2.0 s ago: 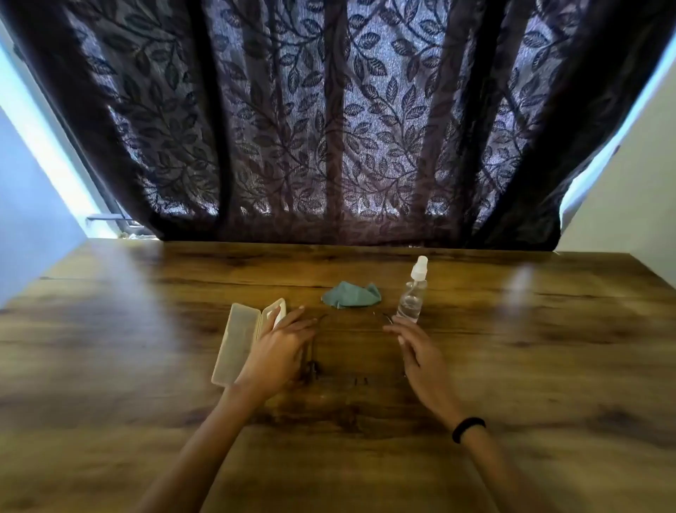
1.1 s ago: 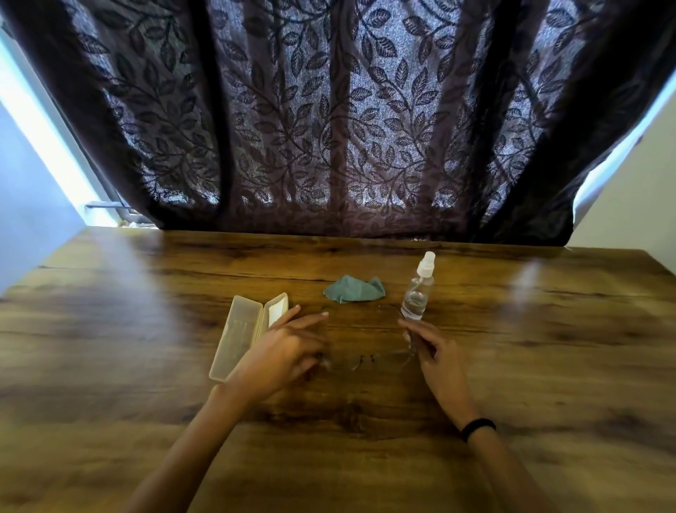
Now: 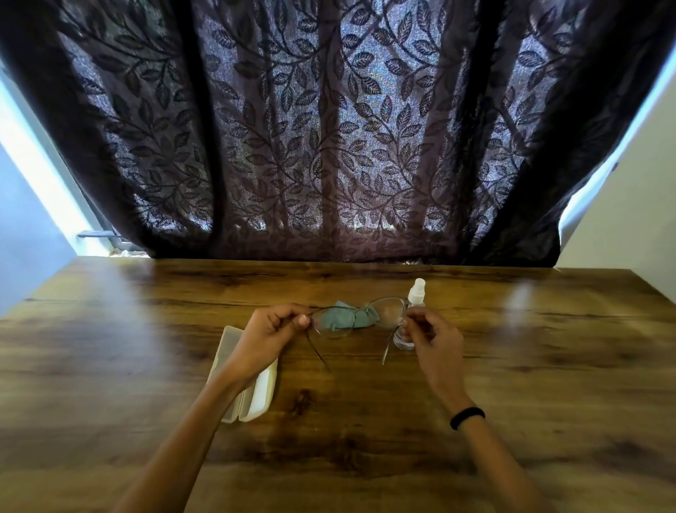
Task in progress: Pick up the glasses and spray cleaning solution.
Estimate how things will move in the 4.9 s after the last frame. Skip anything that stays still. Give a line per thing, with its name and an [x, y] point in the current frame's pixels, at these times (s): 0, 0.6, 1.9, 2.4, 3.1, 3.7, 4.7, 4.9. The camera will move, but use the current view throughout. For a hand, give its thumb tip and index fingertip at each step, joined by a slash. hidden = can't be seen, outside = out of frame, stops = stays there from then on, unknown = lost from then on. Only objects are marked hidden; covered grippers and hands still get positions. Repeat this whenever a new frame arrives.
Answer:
clear-framed eyeglasses: [358, 314] [338, 271] [349, 261] [349, 261] [347, 261] [348, 264] [352, 266] [347, 263]
clear spray bottle with white nozzle: [411, 315] [410, 315] [376, 311] [380, 311] [413, 289] [423, 295] [428, 329] [428, 329]
left hand: [306, 318]/[319, 320] [292, 290]/[304, 285] [308, 271]/[314, 261] [308, 271]/[314, 263] [305, 273]/[312, 270] [303, 275]/[311, 263] [301, 273]/[310, 261] [294, 273]/[307, 259]
right hand: [404, 319]/[403, 308] [393, 310]/[419, 272] [350, 295]/[355, 249] [353, 292]/[360, 249] [389, 269]/[401, 225] [398, 277]/[434, 236] [398, 261]/[396, 241] [392, 261]/[391, 248]

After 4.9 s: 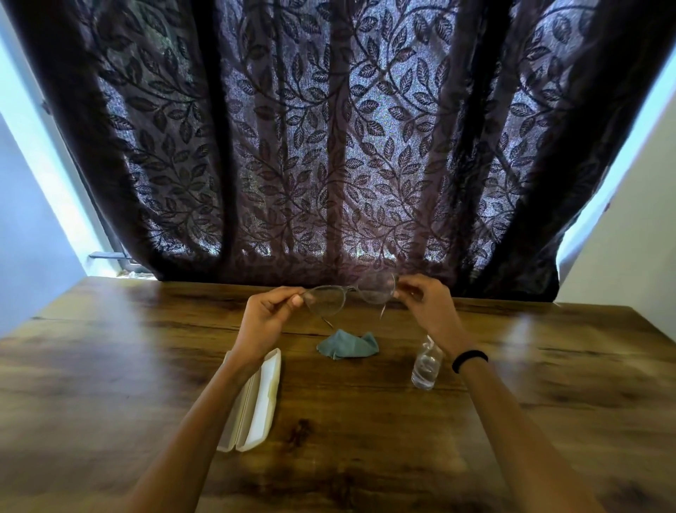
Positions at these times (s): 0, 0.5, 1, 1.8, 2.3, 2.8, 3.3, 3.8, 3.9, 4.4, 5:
clear-framed eyeglasses: [350, 292] [321, 297] [339, 299] [333, 299] [336, 298] [332, 291] [334, 292] [335, 293] [334, 294] [334, 297] [324, 299]
clear spray bottle with white nozzle: [428, 361] [428, 361] [428, 361] [428, 361] [414, 343] [364, 337] [391, 328] [410, 328] [419, 333] [429, 349] [430, 347]
left hand: [299, 301]/[311, 288] [296, 274]/[299, 263] [329, 298]/[328, 287] [301, 298]/[294, 288] [302, 297]/[298, 286] [299, 294]/[294, 282] [298, 295]/[296, 283] [299, 296]/[295, 284] [298, 297]/[294, 284] [300, 299]/[296, 287] [291, 304]/[285, 290]
right hand: [393, 292]/[393, 279] [382, 275]/[375, 269] [362, 290]/[360, 283] [421, 337]/[445, 302] [398, 340]/[416, 299] [339, 315]/[346, 273] [370, 306]/[382, 265] [394, 312]/[426, 274] [404, 320]/[430, 284] [412, 344]/[438, 309] [374, 319]/[370, 312]

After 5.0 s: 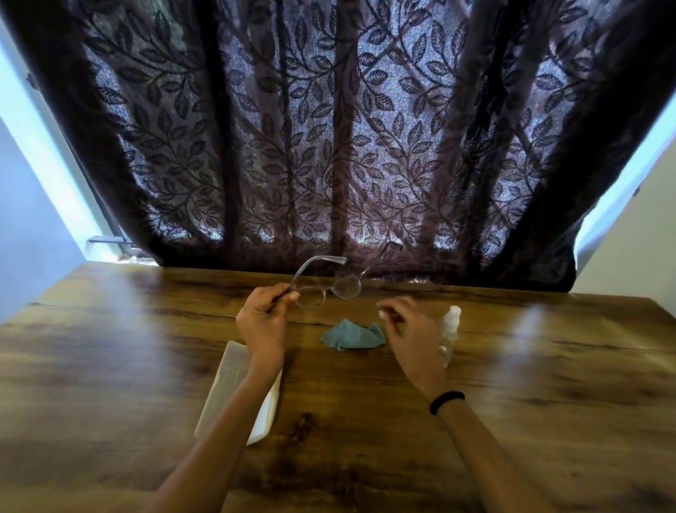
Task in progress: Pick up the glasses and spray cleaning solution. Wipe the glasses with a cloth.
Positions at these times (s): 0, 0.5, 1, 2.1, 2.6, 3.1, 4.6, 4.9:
clear-framed eyeglasses: [328, 290] [315, 287] [320, 284] [330, 278] [331, 276] [332, 279] [336, 275] [337, 274]
teal cleaning cloth: [353, 336] [345, 331] [375, 329] [334, 312] [326, 292] [346, 339] [318, 323] [328, 314]
left hand: [294, 294]/[288, 280] [284, 294]/[279, 281] [288, 291]/[282, 277] [303, 288]/[302, 275] [303, 283]/[302, 271] [295, 287]/[299, 272] [300, 282]/[303, 271] [303, 284]/[304, 271]
right hand: [382, 311]/[377, 304] [367, 327]/[364, 326] [373, 307]/[372, 313] [336, 289]/[331, 279] [328, 287]/[318, 273] [338, 298]/[327, 289] [314, 286]/[318, 258] [331, 282]/[338, 264]

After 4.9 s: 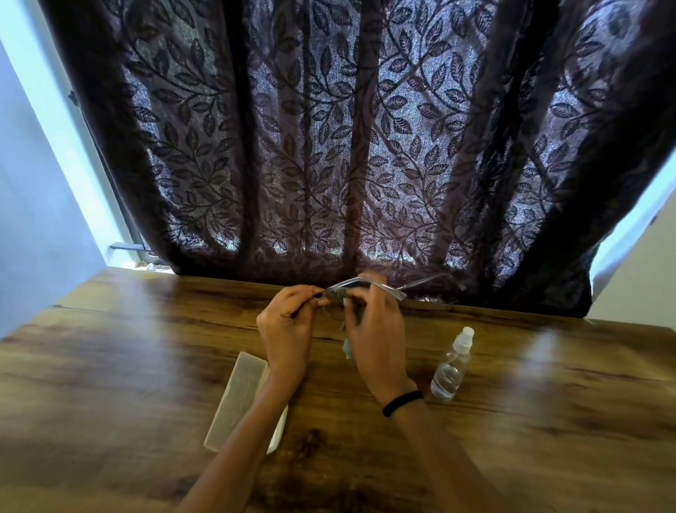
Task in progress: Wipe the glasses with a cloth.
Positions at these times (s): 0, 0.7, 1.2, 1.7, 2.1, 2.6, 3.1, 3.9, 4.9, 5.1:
teal cleaning cloth: [345, 330] [345, 327] [348, 324] [339, 326] [345, 329] [369, 290] [372, 290] [369, 292] stops
left hand: [317, 298]/[319, 286] [315, 295]/[316, 280] [305, 292]/[308, 276] [311, 287]/[311, 273] [306, 287]/[307, 274] [310, 287]/[307, 271] [310, 287]/[306, 271] [311, 286]/[306, 270] [307, 288]/[302, 270] [302, 287]/[295, 272]
right hand: [346, 297]/[353, 280] [345, 297]/[354, 279] [333, 314]/[332, 293] [338, 307]/[349, 287] [348, 306]/[369, 291] [381, 297]/[377, 271] [388, 297]/[380, 271] [389, 305]/[377, 278] [388, 311]/[374, 282] [389, 317]/[376, 286]

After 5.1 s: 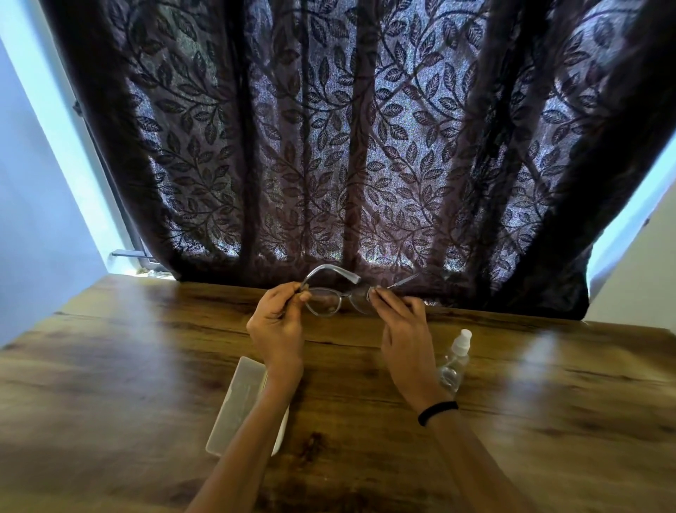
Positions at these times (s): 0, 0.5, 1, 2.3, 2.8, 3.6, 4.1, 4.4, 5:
clear-framed eyeglasses: [344, 296] [346, 297] [343, 299] [351, 328] [358, 304] [364, 293] [357, 295] [353, 300] [352, 299]
teal cleaning cloth: [364, 299] [366, 340] [410, 341] [367, 338] [386, 332] [377, 316] [360, 328] [361, 314] [366, 326]
left hand: [302, 292]/[295, 276] [304, 294]/[298, 278] [298, 296]/[293, 281] [347, 315]/[360, 289] [339, 310]/[343, 299] [335, 306]/[335, 298] [329, 307]/[328, 300] [339, 308]/[340, 303] [337, 305]/[338, 299]
right hand: [387, 320]/[374, 290] [365, 317]/[357, 296] [414, 300]/[402, 305] [355, 311]/[357, 308] [382, 292]/[383, 297] [376, 300]/[371, 286] [357, 316]/[346, 302] [363, 298]/[353, 285] [363, 295]/[351, 281]

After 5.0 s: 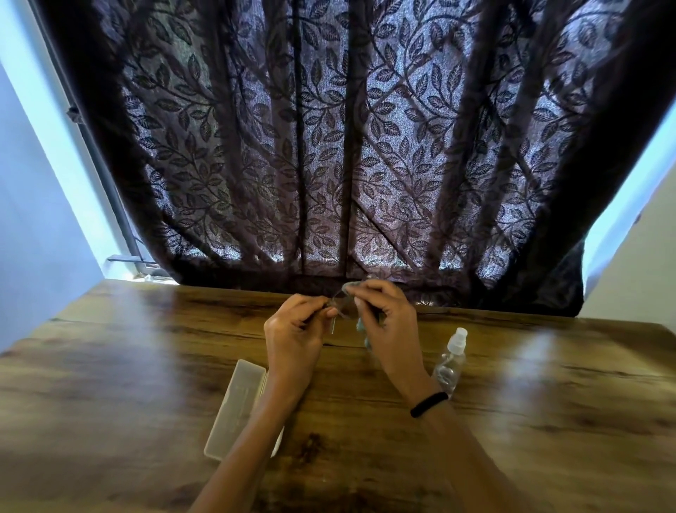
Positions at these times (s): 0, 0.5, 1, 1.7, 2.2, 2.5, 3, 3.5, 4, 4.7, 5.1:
teal cleaning cloth: [362, 326] [367, 330] [386, 318] [377, 307] [366, 311] [385, 310] [368, 311] [387, 317] [361, 333] [393, 311] [387, 317]
left hand: [333, 306]/[333, 299] [315, 306]/[318, 297] [313, 312]/[316, 301] [313, 316]/[320, 307] [318, 308]/[324, 302] [312, 308]/[321, 297] [319, 307]/[324, 298] [316, 310]/[321, 301] [308, 305]/[313, 298] [299, 311]/[311, 309] [293, 308]/[304, 307]
right hand: [358, 295]/[346, 282] [366, 315]/[351, 308] [389, 289]/[382, 276] [375, 285]/[367, 273] [364, 291]/[356, 277] [386, 283]/[379, 270] [367, 291]/[362, 274] [388, 298]/[387, 282] [365, 315]/[365, 298] [392, 293]/[394, 270] [384, 298]/[383, 284]

